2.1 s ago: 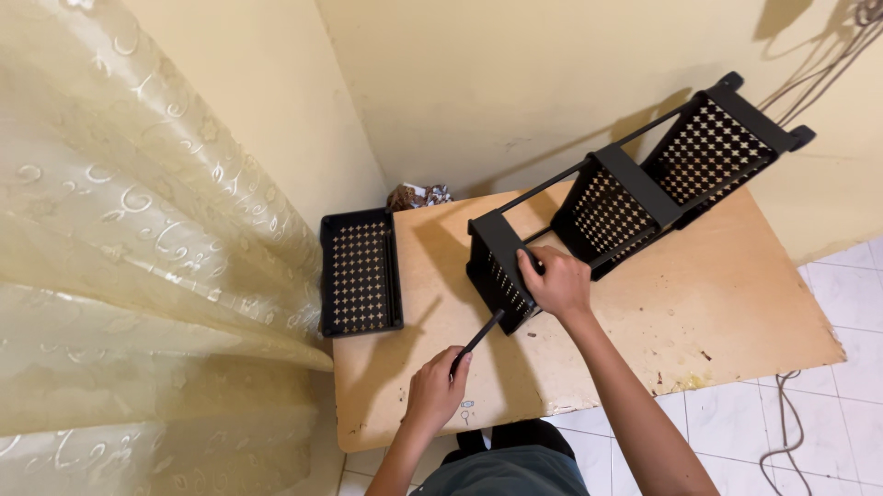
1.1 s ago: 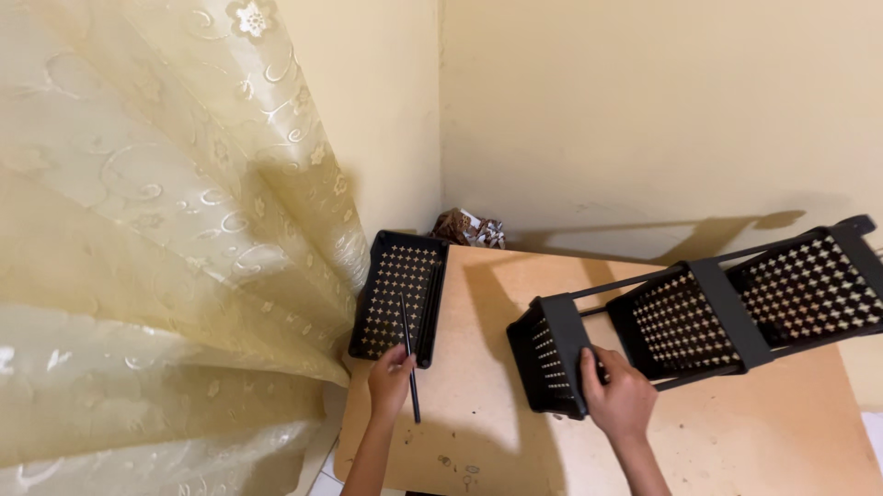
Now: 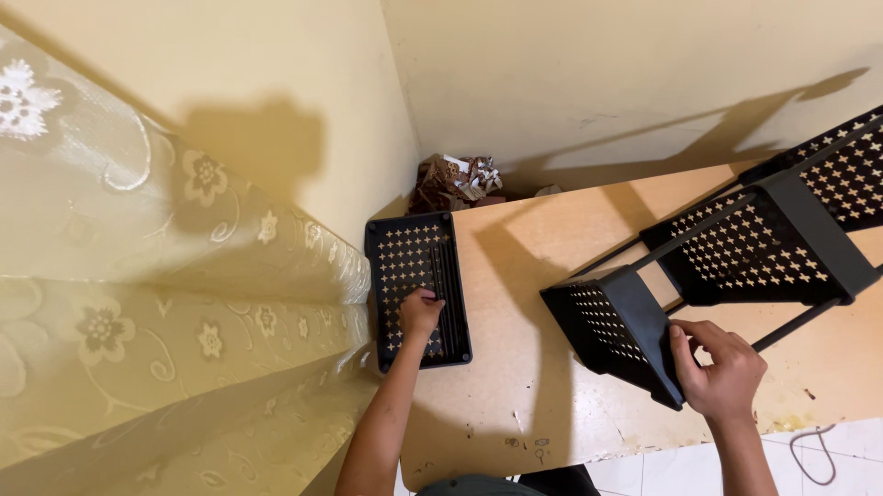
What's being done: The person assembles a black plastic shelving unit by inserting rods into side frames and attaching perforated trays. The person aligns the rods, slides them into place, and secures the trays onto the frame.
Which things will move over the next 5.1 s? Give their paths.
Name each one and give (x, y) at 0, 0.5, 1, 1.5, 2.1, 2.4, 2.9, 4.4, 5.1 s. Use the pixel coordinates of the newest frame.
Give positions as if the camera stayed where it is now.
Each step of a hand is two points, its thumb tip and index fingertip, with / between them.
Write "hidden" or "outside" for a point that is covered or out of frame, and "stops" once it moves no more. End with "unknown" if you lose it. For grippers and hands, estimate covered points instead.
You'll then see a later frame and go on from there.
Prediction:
black wheeled shelving unit: (766, 248) (774, 252) (802, 259) (755, 236) (770, 246) (771, 275) (780, 322) (809, 305) (808, 312)
black perforated tray: (617, 332) (619, 336) (641, 334) (596, 318) (603, 312) (595, 292) (597, 280) (603, 272) (605, 276)
left hand: (442, 301)/(433, 297) (438, 299)/(431, 297) (589, 356)/(593, 352) (630, 374)/(624, 357) (596, 353)/(590, 340) (566, 327)/(577, 347) (564, 307)/(570, 327) (590, 271)/(587, 306) (588, 274)/(584, 310)
right hand: (678, 326)/(674, 325) (676, 328)/(675, 327) (713, 335)/(702, 317) (743, 347)/(774, 309) (805, 273)/(824, 259) (801, 317)/(821, 311) (795, 369)/(825, 354) (636, 348)/(634, 332) (627, 351)/(633, 335)

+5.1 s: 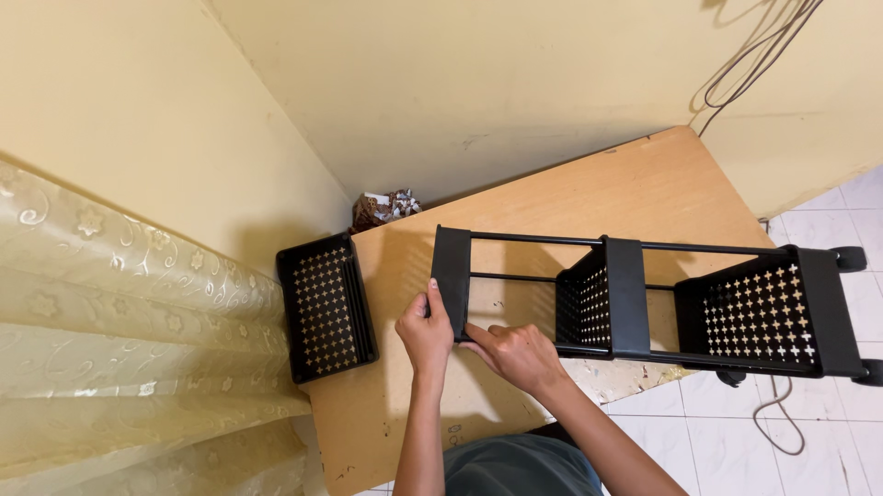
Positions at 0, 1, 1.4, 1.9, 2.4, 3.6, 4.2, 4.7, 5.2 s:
black perforated tray: (450, 282) (452, 283) (452, 282) (445, 288) (440, 304) (435, 300) (434, 284) stops
left hand: (432, 282)/(436, 314) (432, 280)/(435, 313) (435, 283)/(443, 308) (435, 254)/(424, 254) (431, 226)/(432, 231) (436, 238)/(415, 227) (450, 284)/(420, 249) (437, 295)/(424, 274) (450, 355)/(433, 339)
right hand: (465, 347)/(473, 332) (464, 351)/(493, 350) (463, 355)/(490, 350) (485, 300)/(489, 281) (457, 256)/(461, 240) (455, 255)/(473, 243) (456, 254)/(469, 234) (525, 303)/(528, 277) (563, 372)/(601, 357)

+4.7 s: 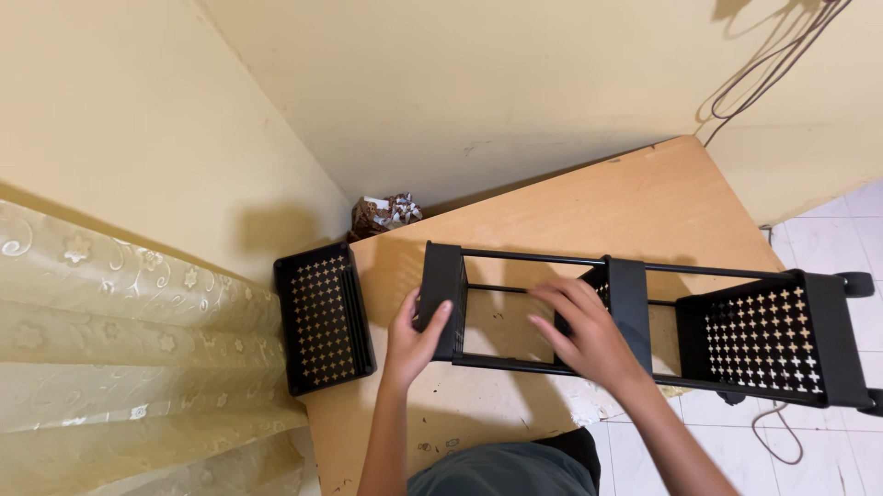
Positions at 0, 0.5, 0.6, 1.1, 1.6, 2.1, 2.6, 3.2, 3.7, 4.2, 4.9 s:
black wheeled shelving unit: (617, 314) (612, 308) (612, 308) (611, 312) (606, 313) (588, 313) (577, 314) stops
black perforated tray: (444, 300) (443, 293) (443, 293) (442, 294) (434, 309) (434, 318) (437, 316) (441, 315) (440, 309) stops
left hand: (446, 310)/(432, 287) (456, 366)/(439, 348) (452, 360)/(440, 348) (455, 359)/(448, 352) (451, 387)/(436, 386) (442, 384)/(431, 386) (436, 367)/(431, 378) (436, 360)/(438, 374) (441, 360)/(443, 362) (439, 357)/(439, 368) (434, 354)/(437, 362)
right hand: (539, 324)/(542, 296) (572, 387)/(611, 372) (564, 378)/(606, 362) (563, 361)/(582, 352) (573, 378)/(588, 372) (579, 366)/(596, 357) (573, 352)/(593, 356) (560, 364)/(597, 343) (464, 408)/(464, 391) (458, 401)/(461, 390) (460, 400)/(459, 386)

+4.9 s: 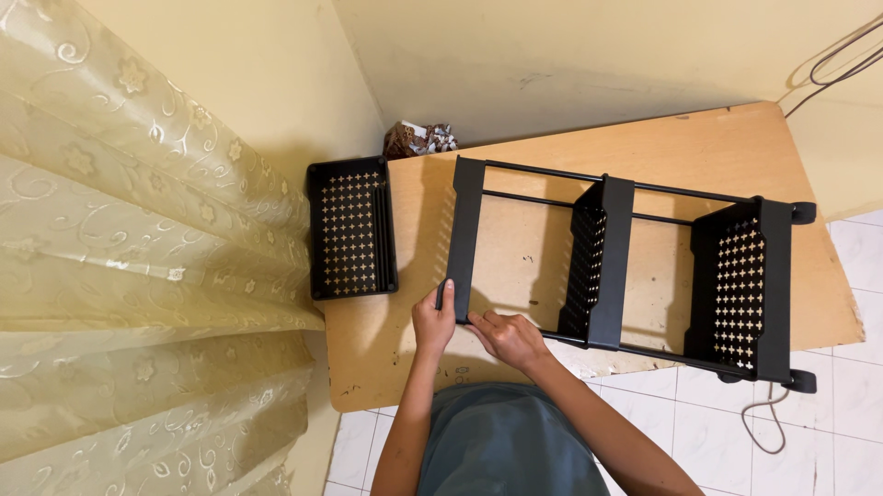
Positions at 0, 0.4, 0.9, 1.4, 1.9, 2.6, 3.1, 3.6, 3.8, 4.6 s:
black wheeled shelving unit: (602, 262) (601, 262) (604, 263) (604, 265) (605, 263) (601, 270) (606, 267) (622, 279) (625, 289) (630, 247)
black perforated tray: (462, 238) (464, 236) (467, 233) (466, 234) (461, 236) (456, 251) (461, 250) (450, 273) (450, 279) (454, 240)
left hand: (451, 281)/(452, 292) (446, 270)/(449, 287) (441, 264)/(449, 286) (433, 262)/(445, 286) (431, 263)/(439, 290) (465, 343)/(449, 329) (464, 337)/(450, 330) (454, 346)/(446, 330) (451, 336)/(444, 328) (462, 270)/(463, 272)
right hand: (470, 329)/(471, 315) (470, 329)/(474, 317) (469, 328)/(475, 317) (465, 327)/(472, 315) (468, 332)/(477, 318) (579, 379)/(599, 367) (573, 348)/(600, 336) (600, 339)/(635, 325) (615, 328)/(652, 314) (627, 255)/(666, 244)

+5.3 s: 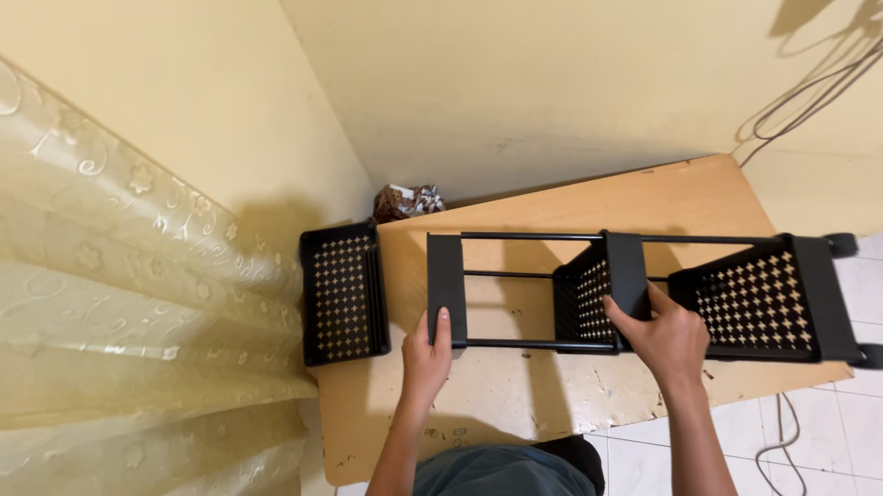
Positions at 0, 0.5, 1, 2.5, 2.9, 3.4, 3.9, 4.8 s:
black perforated tray: (446, 289) (444, 298) (443, 294) (413, 358) (410, 390) (473, 412) outside outside
left hand: (443, 311)/(446, 314) (442, 321)/(450, 324) (433, 315)/(445, 328) (381, 415)/(376, 431) outside outside/(387, 474) outside outside
right hand: (607, 302)/(646, 283) (573, 315)/(598, 286) (467, 357)/(472, 344) (493, 361)/(472, 335) (493, 409)/(488, 362) outside/(530, 454) outside/(641, 473) outside/(537, 482)

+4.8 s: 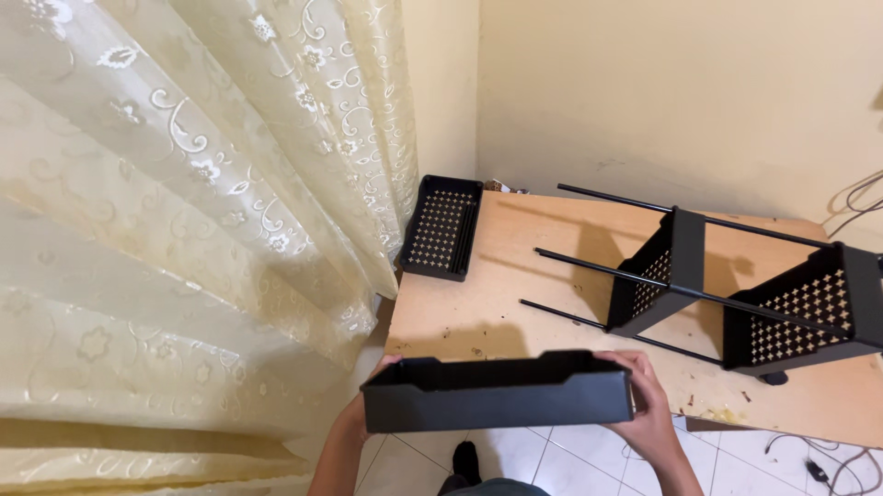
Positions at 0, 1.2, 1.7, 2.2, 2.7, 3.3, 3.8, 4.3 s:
black perforated tray: (497, 391) (457, 346) (479, 329) (477, 289) (452, 246) (451, 239) stops
left hand: (392, 357)/(418, 368) (353, 340)/(380, 347) (473, 354)/(460, 379) (423, 331)/(389, 326) (410, 284)/(414, 289) (411, 273)/(410, 283) (412, 272)/(410, 278) (411, 269)/(409, 274)
right hand: (582, 413)/(598, 349) (559, 308)/(538, 320) (521, 300)/(504, 311) (513, 287)/(519, 270) (485, 238)/(495, 234) (482, 236)/(489, 231) (481, 234)/(486, 229) (479, 238)/(485, 239)

